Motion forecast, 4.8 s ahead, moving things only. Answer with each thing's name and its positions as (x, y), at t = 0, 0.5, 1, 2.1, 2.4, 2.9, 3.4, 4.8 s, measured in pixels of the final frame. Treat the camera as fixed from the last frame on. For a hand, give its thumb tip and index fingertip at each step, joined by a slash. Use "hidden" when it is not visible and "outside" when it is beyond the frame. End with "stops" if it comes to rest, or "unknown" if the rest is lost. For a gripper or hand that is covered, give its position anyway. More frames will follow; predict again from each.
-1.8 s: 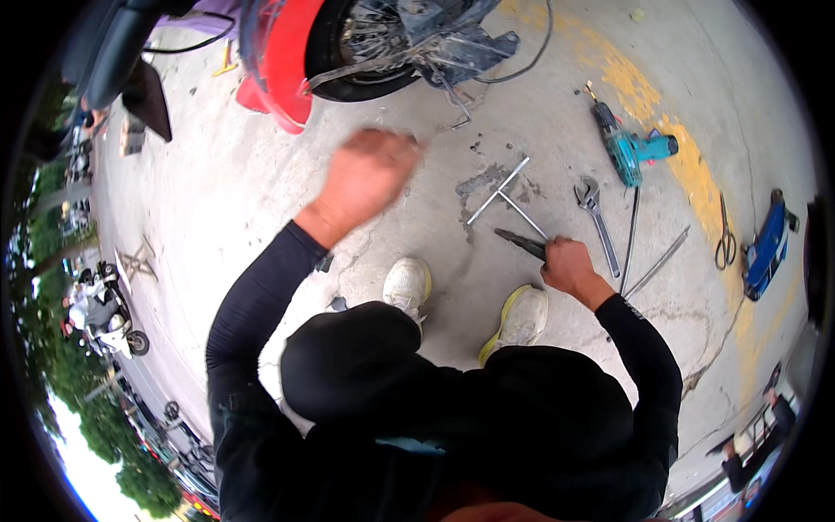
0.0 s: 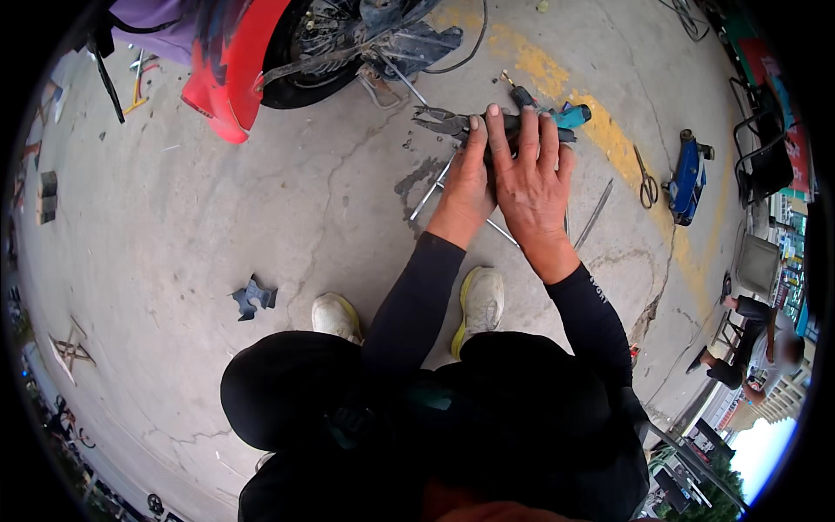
dark-handled pliers: (472, 129) (460, 134) (469, 131) (465, 143) (471, 141) (466, 139) (462, 148) (468, 128)
left hand: (471, 116)/(516, 116) (468, 114)/(491, 125) (489, 115)/(496, 129) (475, 113)/(474, 144) (472, 102)/(477, 132) (473, 104)/(474, 130) (458, 106)/(459, 132) (461, 90)/(472, 122)
right hand: (509, 151)/(500, 109) (505, 163)/(510, 129) (498, 187)/(496, 154) (478, 177)/(475, 185) (495, 192)/(521, 157) (496, 188)/(517, 152) (482, 193)/(496, 168) (513, 161)/(519, 149)

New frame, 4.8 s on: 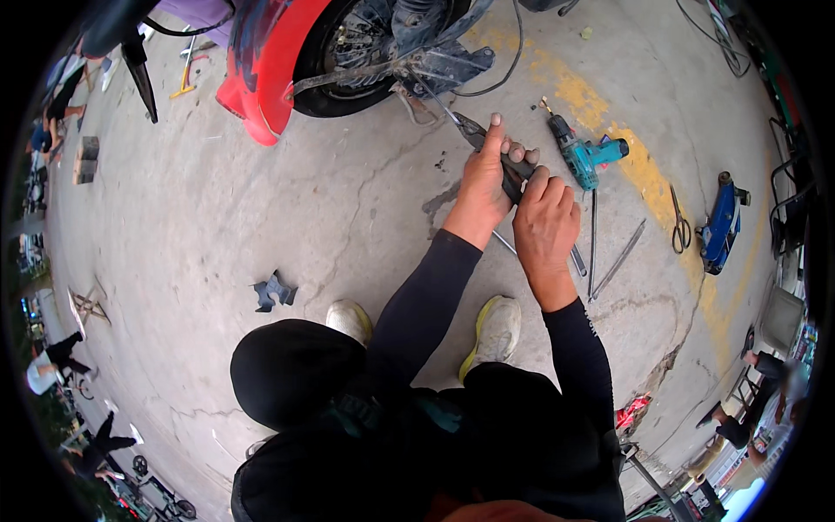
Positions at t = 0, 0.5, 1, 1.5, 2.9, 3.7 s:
dark-handled pliers: (496, 154) (483, 165) (481, 170) (455, 165) (499, 170) (492, 163)
thin metal rod with bent end: (438, 102) (434, 95) (436, 102) (426, 102) (465, 110) (457, 107)
left hand: (491, 115)/(500, 149) (491, 129)/(491, 160) (497, 152)/(495, 172) (473, 162)/(471, 174) (455, 96)/(477, 102) (443, 103)/(474, 106)
right hand: (539, 192)/(546, 180) (511, 218)/(523, 201) (507, 226)/(514, 222) (475, 232)/(480, 226) (513, 213)/(530, 212) (498, 208)/(516, 203)

